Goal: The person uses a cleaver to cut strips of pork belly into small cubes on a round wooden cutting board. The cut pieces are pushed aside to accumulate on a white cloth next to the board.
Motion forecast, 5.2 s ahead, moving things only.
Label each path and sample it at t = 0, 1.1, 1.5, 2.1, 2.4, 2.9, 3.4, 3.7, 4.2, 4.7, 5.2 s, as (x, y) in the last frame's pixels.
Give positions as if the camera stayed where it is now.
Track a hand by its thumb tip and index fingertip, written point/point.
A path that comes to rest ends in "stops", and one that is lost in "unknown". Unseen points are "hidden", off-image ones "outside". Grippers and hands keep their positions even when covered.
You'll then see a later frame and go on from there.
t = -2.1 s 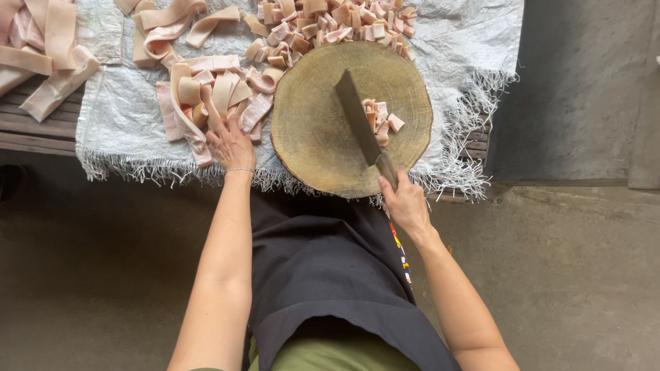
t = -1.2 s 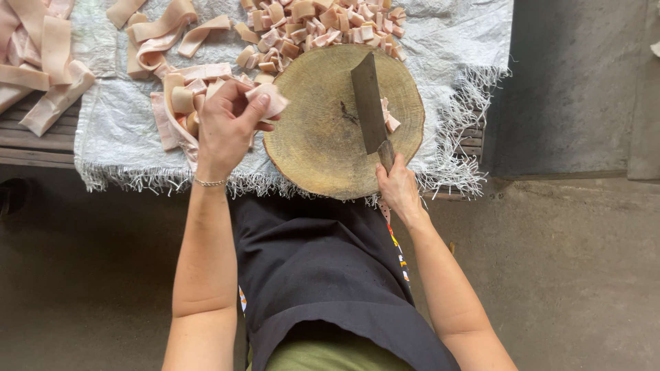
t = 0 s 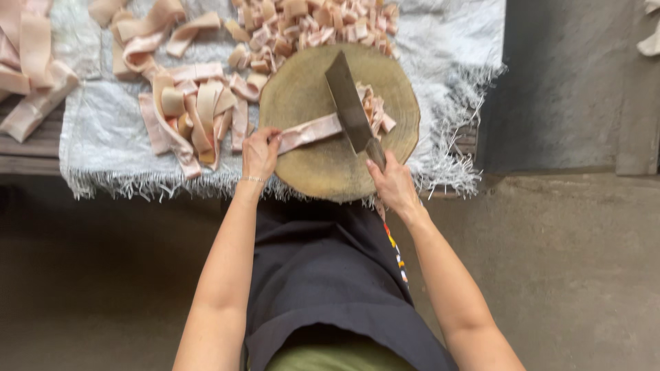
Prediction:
steel cleaver with wooden handle: (354, 111) (344, 102) (380, 72) (369, 100) (354, 90) (375, 72) (359, 90) (333, 118) (347, 96) (360, 122) (362, 120)
long pale pink pork strip: (309, 132) (323, 131) (325, 132) (326, 139) (334, 135) (329, 132) (328, 130) (325, 133) hidden hidden hidden
left hand: (279, 136)/(279, 131) (297, 135)/(299, 130) (305, 136)/(305, 131) (315, 137)/(313, 134) (321, 133)/(320, 130) (319, 130)/(318, 123) (318, 126)/(319, 125) (317, 127)/(317, 123) (265, 119)/(262, 111) (247, 98)/(244, 76) (234, 88)/(228, 78)
right hand: (369, 162)/(380, 160) (355, 159)/(369, 149) (384, 146)/(394, 138) (379, 154)/(388, 153) (363, 159)/(375, 147) (376, 149)/(385, 148) (370, 154)/(380, 147) (351, 166)/(366, 160) (366, 164)/(374, 160) (371, 173)/(384, 171) (372, 171)/(387, 170)

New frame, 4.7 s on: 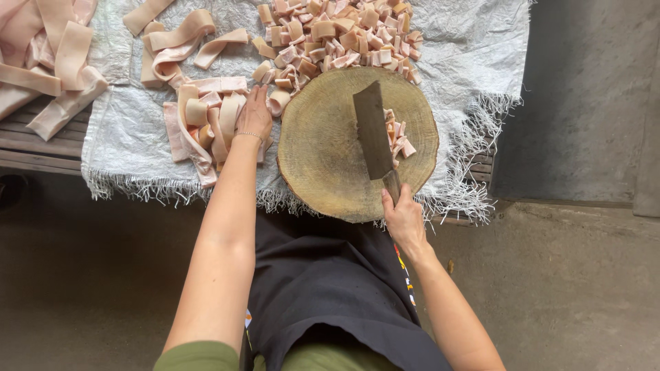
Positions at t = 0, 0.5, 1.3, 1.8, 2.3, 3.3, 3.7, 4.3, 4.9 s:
steel cleaver with wooden handle: (376, 139) (378, 136) (382, 121) (365, 124) (358, 128) (396, 95) (355, 134) (341, 126) (338, 103)
long pale pink pork strip: (275, 101) (273, 103) (346, 150) (337, 151) (341, 152) (343, 146) (338, 152) (340, 151) (342, 160)
left hand: (264, 106)/(264, 86) (254, 97)/(249, 87) (311, 150)/(308, 146) (309, 152)/(307, 148) (317, 151)/(313, 147) (327, 146)/(325, 140) (326, 145)/(325, 141) (323, 143)/(323, 137) (336, 160)/(333, 150)
right hand: (384, 190)/(397, 188) (385, 188)/(400, 187) (392, 176)/(400, 171) (379, 176)/(393, 173) (369, 181)/(384, 174) (398, 166)/(408, 160) (377, 188)/(390, 183) (354, 178)/(369, 173) (347, 154)/(362, 145)

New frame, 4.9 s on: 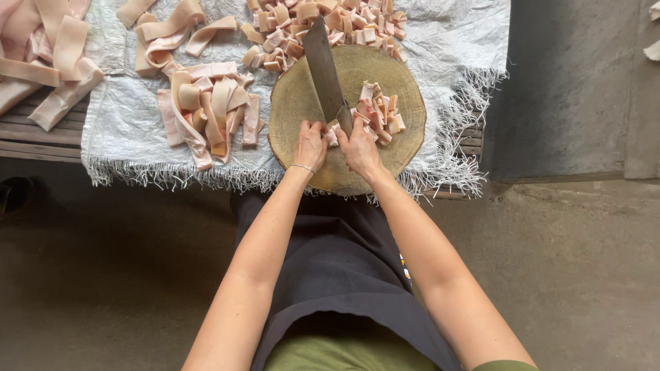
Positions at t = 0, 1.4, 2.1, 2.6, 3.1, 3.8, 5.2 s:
steel cleaver with wooden handle: (327, 80) (417, 98) (347, 20) (382, 68) (375, 103) (382, 103) (379, 93)
short pink pork strip: (251, 120) (251, 120) (251, 120) (251, 120) (247, 107) (296, 106) (296, 106)
short pink pork strip: hidden hidden hidden hidden (229, 115) (232, 114) (341, 119)
small heap of pork cubes: (378, 112) (375, 97) outside hidden hidden hidden hidden
left hand: (328, 139)/(325, 129) (354, 148)/(334, 112) (315, 33)/outside (229, 36)/(226, 24) (254, 129)/(238, 125) (258, 111)/(250, 102) (319, 122)/(316, 120)
right hand: (338, 131)/(353, 123) (411, 154)/(423, 153) (349, 75)/(356, 74) (389, 133)/(398, 127) (381, 158)/(394, 150) (387, 157)/(398, 153) (387, 148)/(397, 143)

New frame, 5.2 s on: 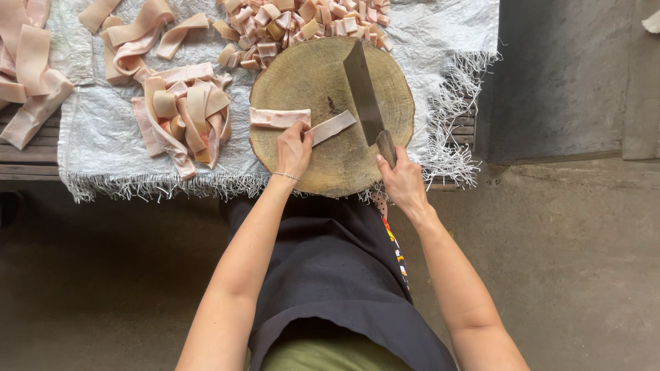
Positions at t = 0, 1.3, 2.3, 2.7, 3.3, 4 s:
steel cleaver with wooden handle: (367, 101) (361, 92) (331, 112) (365, 79) (355, 114) (362, 81)
short pink pork strip: (279, 118) (279, 118) (279, 118) (279, 118) (288, 113) (316, 126)
left hand: (309, 132)/(306, 130) (322, 126)/(320, 125) (321, 127)/(322, 120) (284, 101)/(279, 94) (282, 110)/(275, 106) (299, 134)/(295, 131)
right hand: (378, 157)/(388, 150) (375, 152)/(385, 149) (351, 163)/(365, 153) (374, 152)/(382, 149) (369, 166)/(379, 161) (373, 153)/(382, 147)

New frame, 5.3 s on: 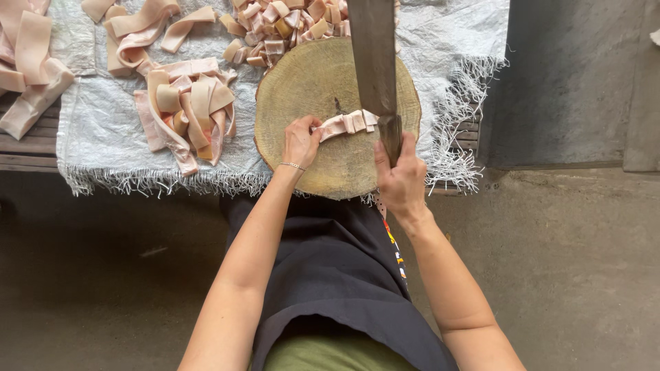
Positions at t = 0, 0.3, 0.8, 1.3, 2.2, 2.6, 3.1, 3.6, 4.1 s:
steel cleaver with wooden handle: (377, 72) (341, 108) (331, 113) (357, 75) (369, 108) (369, 105) (362, 100) (349, 107) (343, 112)
long pale pink pork strip: hidden (239, 117) (239, 117) (239, 117) (225, 111) (299, 124) (321, 137) (314, 140) (321, 140)
left hand: (320, 130)/(316, 126) (318, 127)/(316, 123) (316, 125)/(313, 118) (319, 128)/(313, 117) (227, 118)/(225, 119) (292, 123)/(297, 116) (287, 146)/(283, 143) (287, 145)/(285, 141) (298, 142)/(295, 139)
right hand: (377, 149)/(387, 142) (359, 167)/(372, 160) (349, 166)/(365, 157) (366, 149)/(374, 148) (379, 165)/(393, 160) (379, 160)/(393, 154) (377, 157)/(387, 152) (367, 159)/(381, 156) (356, 165)/(372, 157)

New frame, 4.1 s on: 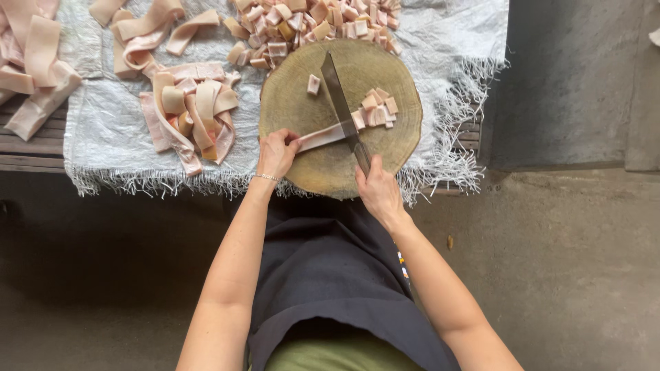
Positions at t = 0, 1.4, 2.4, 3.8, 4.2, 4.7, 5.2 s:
steel cleaver with wooden handle: (343, 109) (352, 75) (363, 81) (367, 105) (366, 87) (360, 105) (346, 114)
long pale pink pork strip: (321, 137) (335, 125) (325, 119) hidden hidden hidden hidden
long pale pink pork strip: hidden hidden hidden (322, 113) (326, 133) (322, 135) (323, 139)
left hand: (298, 139)/(295, 136) (319, 126)/(318, 123) (287, 116)/(287, 101) (296, 107)/(294, 97) (294, 139)/(291, 134) (295, 138)/(293, 134) (302, 135)/(300, 132)
right hand: (356, 162)/(371, 155) (367, 150)/(379, 144) (373, 153)/(382, 148) (379, 160)/(392, 156) (383, 153)/(394, 151) (378, 155)/(388, 160) (363, 163)/(377, 158)

